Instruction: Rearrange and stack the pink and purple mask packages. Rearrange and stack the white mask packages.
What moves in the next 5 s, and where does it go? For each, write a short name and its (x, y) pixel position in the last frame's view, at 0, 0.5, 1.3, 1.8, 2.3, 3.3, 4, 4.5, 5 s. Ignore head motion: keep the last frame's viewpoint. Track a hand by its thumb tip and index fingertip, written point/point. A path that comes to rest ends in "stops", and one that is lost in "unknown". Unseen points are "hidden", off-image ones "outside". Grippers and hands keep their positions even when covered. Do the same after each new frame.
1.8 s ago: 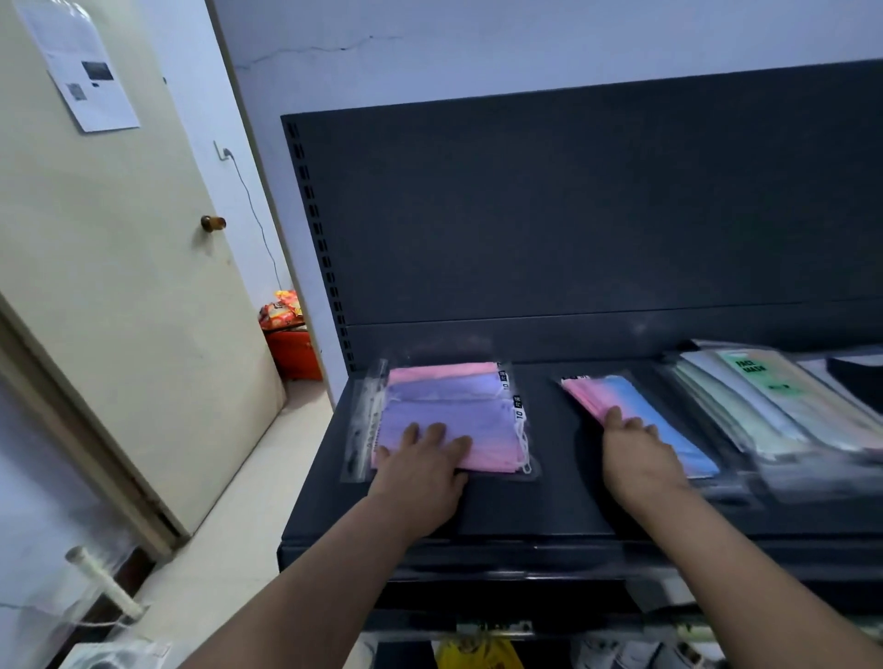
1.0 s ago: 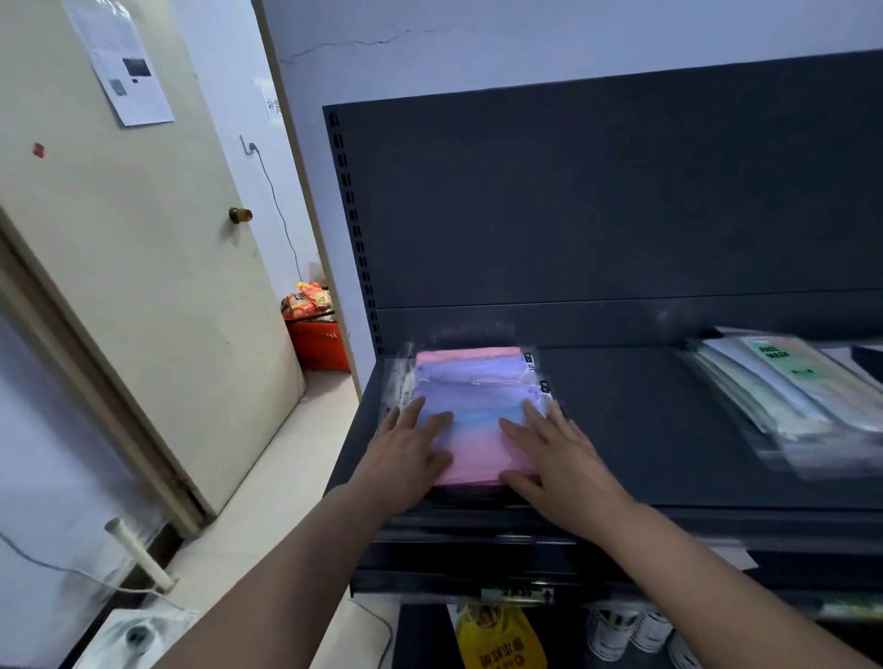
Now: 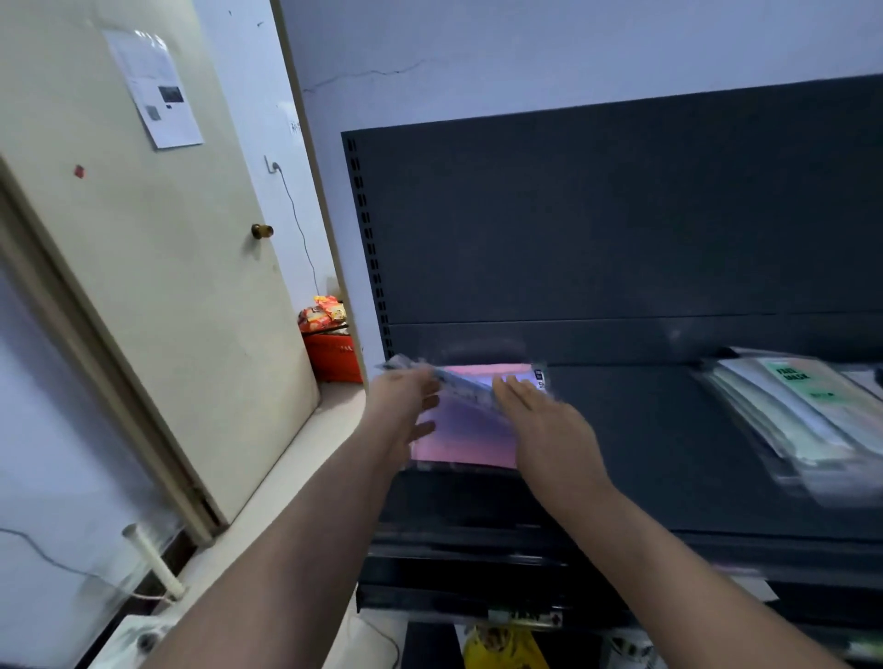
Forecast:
pink and blue gradient mask package: (458, 389) (478, 445) (479, 466) (469, 476) (474, 473) (464, 470) stops
cream pastel face mask package: (828, 397) (828, 397) (828, 397) (828, 397) (828, 397) outside (805, 373) (688, 387) (692, 387)
left hand: (431, 371)/(436, 376) (453, 439)/(410, 401) (466, 416)/(427, 375) (495, 398)/(497, 381) (478, 382)/(481, 364) (856, 422)/(803, 382) (787, 376)/(781, 370) (705, 413)/(685, 390) (704, 412)/(691, 388)
right hand: (538, 427)/(499, 385) (505, 454)/(548, 405) (498, 429)/(542, 390) (507, 449)/(541, 412) (512, 436)/(538, 404) (871, 442)/(858, 400) outside outside/(868, 405) outside

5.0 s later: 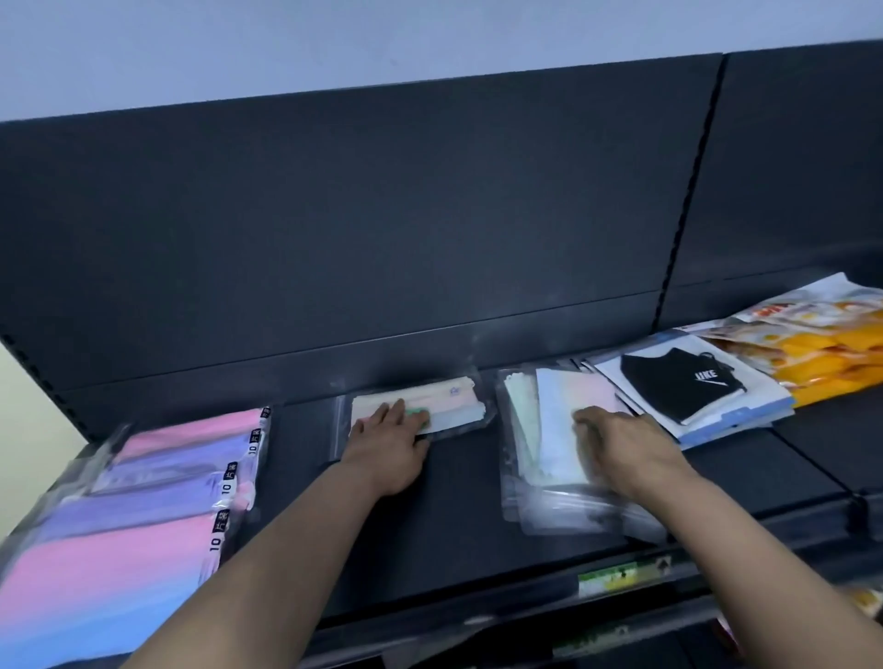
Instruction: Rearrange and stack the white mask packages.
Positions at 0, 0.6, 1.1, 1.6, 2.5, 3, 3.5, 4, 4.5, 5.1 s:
pale blue pastel face mask package: (577, 421) (609, 415) (564, 350) (471, 361) (434, 424) (419, 404) stops
pale green pastel face mask package: (527, 428) (527, 428) (527, 428) (504, 439) (467, 347) (432, 439) (428, 432) (424, 418) stops
pale mint face mask package: hidden hidden hidden (546, 458) (546, 458) (546, 458) (590, 453) (613, 435) (602, 374) (517, 362)
left hand: (423, 438)/(422, 408) (673, 463)/(583, 426) (525, 404)/(515, 379) (420, 434)/(414, 381) (386, 455)/(400, 402) (412, 486)/(414, 453) (410, 479)/(419, 444) (666, 502)/(610, 446) (571, 404)/(567, 385) (490, 422)/(471, 370)
right hand: (582, 428)/(579, 418) (699, 444)/(658, 407) (657, 434)/(598, 396) (611, 427)/(576, 434) (546, 407)/(510, 352) (493, 457)/(457, 428) (624, 465)/(601, 449) (710, 462)/(660, 425) (693, 441)/(663, 423) (631, 458)/(581, 460)

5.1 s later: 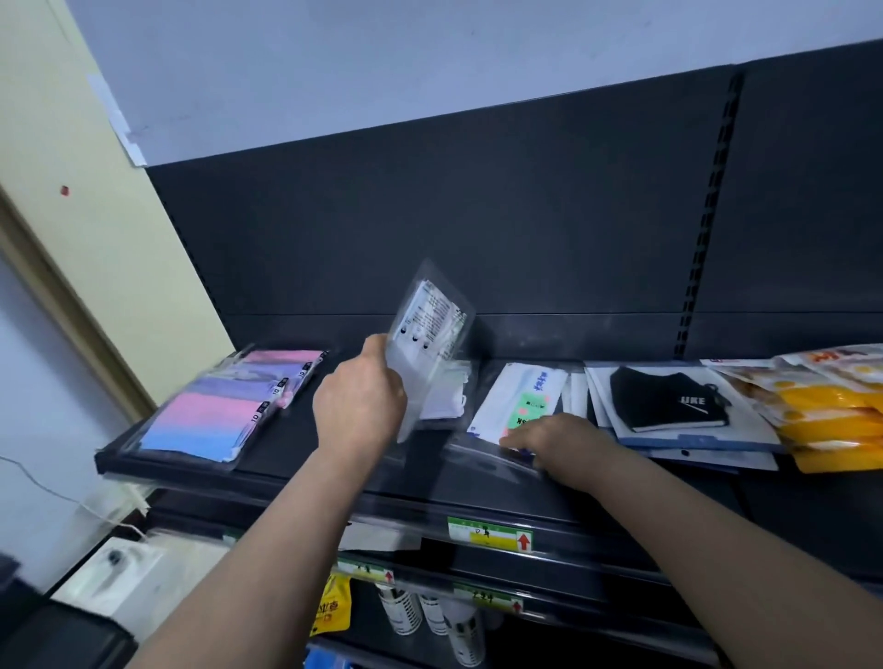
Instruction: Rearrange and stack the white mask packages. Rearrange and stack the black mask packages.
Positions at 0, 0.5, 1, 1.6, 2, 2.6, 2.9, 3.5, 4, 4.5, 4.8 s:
pale mint face mask package: (425, 338) (407, 320) (415, 391) (404, 414) (397, 391) (404, 402) (405, 407) (396, 409) stops
white face mask package with green label: (519, 407) (530, 409) (529, 409) (457, 359) (404, 436) (389, 452) (392, 462) (371, 456) (380, 452) stops
black mask package: (668, 400) (668, 400) (668, 400) (668, 400) (668, 400) (668, 400) (668, 400) (668, 400) (668, 400) (662, 399) (724, 410)
left hand: (370, 369)/(379, 335) (345, 363)/(360, 318) (370, 423)/(406, 396) (399, 369)/(419, 386) (340, 417)/(350, 395) (367, 376)/(338, 362) (374, 386)/(359, 377) (383, 392)/(381, 372) (435, 379)/(440, 358) (645, 391)/(621, 367) (703, 410)/(670, 376)
right hand: (540, 450)/(502, 441) (515, 448)/(521, 438) (491, 457)/(505, 447) (436, 362)/(445, 380) (444, 418)/(463, 381) (405, 445)/(457, 400) (405, 415)/(450, 386) (385, 433)/(427, 399) (475, 415)/(473, 398) (710, 404)/(708, 379) (781, 422)/(776, 398)

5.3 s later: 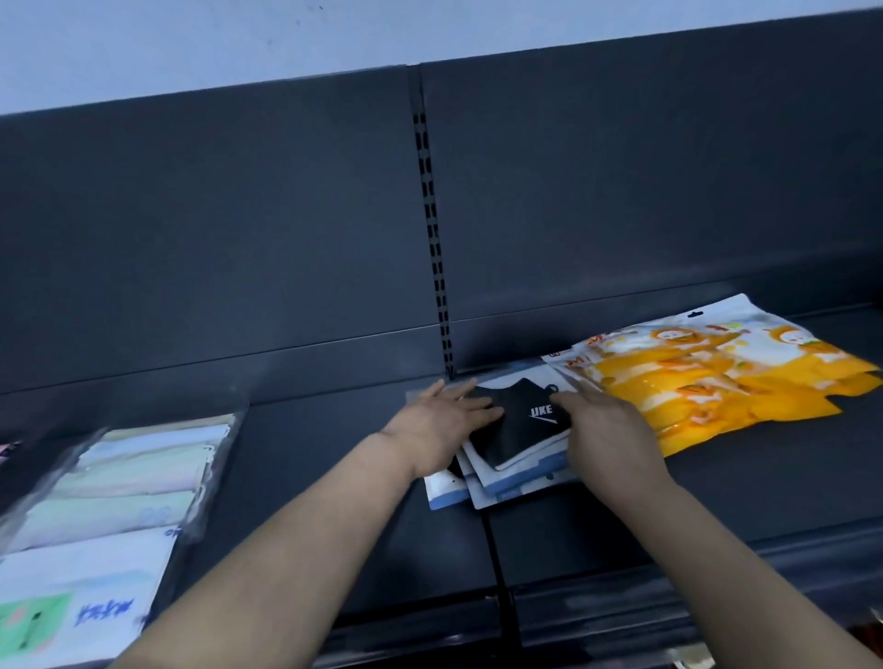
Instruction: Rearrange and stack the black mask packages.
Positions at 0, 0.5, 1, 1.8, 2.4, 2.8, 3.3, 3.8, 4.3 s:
black mask package: (516, 418) (346, 385) (349, 441) (346, 413) stops
black mask package: hidden (518, 417) (500, 424) (394, 451) (320, 446) (296, 481) (314, 518) (344, 496) (342, 441)
black mask package: hidden hidden hidden (528, 420) (528, 420) (528, 420) (528, 420) (528, 420) (505, 431)
left hand: (436, 426)/(503, 399) (324, 420)/(345, 403) (350, 491)/(366, 447) (302, 451)/(303, 399) (264, 436)/(263, 429) (370, 514)/(367, 499) (320, 541)/(328, 485) (336, 519)/(335, 466) (447, 427)/(436, 411)
right hand: (589, 436)/(557, 399) (454, 422)/(464, 392) (472, 469)/(483, 430) (479, 496)/(398, 440) (431, 478)/(421, 413) (450, 497)/(436, 425) (355, 522)/(363, 471) (412, 477)/(432, 428) (519, 467)/(522, 423)

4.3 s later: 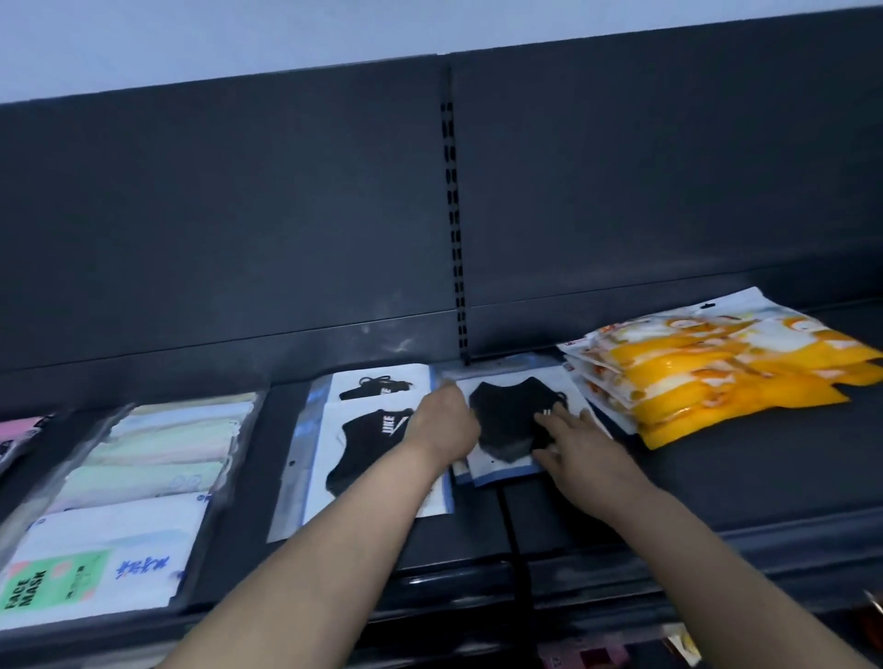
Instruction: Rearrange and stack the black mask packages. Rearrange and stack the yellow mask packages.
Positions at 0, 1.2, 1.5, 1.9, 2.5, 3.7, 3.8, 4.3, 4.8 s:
black mask package: (517, 415) (379, 471) (383, 462) (391, 456) (382, 425) stops
black mask package: hidden (509, 414) (509, 414) (540, 420) (559, 436) (371, 497) (371, 499) (401, 499) (395, 491)
left hand: (464, 406)/(453, 391) (360, 511)/(310, 460) (374, 513)/(320, 468) (384, 482)/(331, 429) (494, 399)/(464, 390) (348, 482)/(295, 439) (355, 486)/(311, 427) (387, 483)/(343, 433) (412, 428)/(408, 422)
right hand: (533, 445)/(536, 404) (394, 509)/(377, 463) (389, 503)/(384, 453) (493, 467)/(504, 444) (586, 469)/(571, 447) (378, 517)/(386, 450) (376, 524)/(394, 443) (410, 518)/(425, 441) (512, 476)/(500, 444)

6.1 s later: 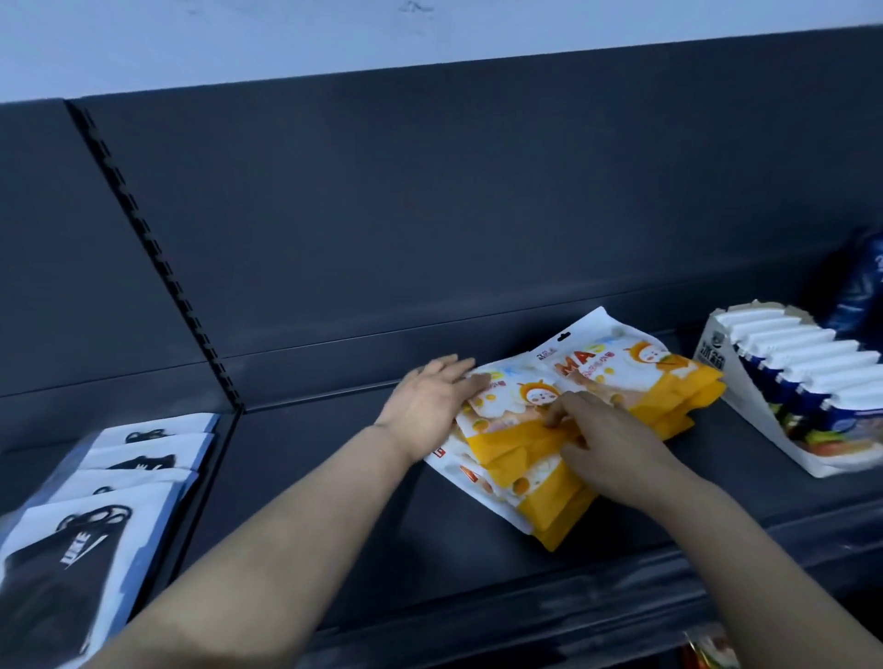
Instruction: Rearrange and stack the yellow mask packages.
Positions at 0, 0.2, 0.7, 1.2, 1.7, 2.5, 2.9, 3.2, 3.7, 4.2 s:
yellow and white mask package: (513, 411) (477, 394) (333, 454) (319, 447) (319, 405) stops
yellow and white mask package: (521, 448) (521, 448) (412, 417) (435, 409) (231, 520) (252, 489) (307, 480) stops
yellow and white mask package: (538, 486) (538, 486) (538, 486) (538, 486) (538, 486) (538, 486) (538, 486) (536, 459) (427, 413) (314, 541)
left hand: (458, 402)/(488, 369) (430, 397)/(449, 367) (291, 503)/(316, 451) (298, 488)/(299, 442) (225, 469)/(237, 432) (310, 519)/(275, 439) (329, 506)/(297, 432) (463, 474)/(446, 415) (254, 463)/(236, 427) (312, 572)/(289, 486)
right hand: (566, 442)/(543, 421) (552, 422)/(522, 389) (401, 458)/(404, 414) (466, 425)/(460, 381) (298, 555)/(276, 520) (300, 529)/(302, 461) (411, 485)/(403, 433) (507, 514)/(529, 432) (473, 463)/(454, 411) (345, 564)/(329, 490)

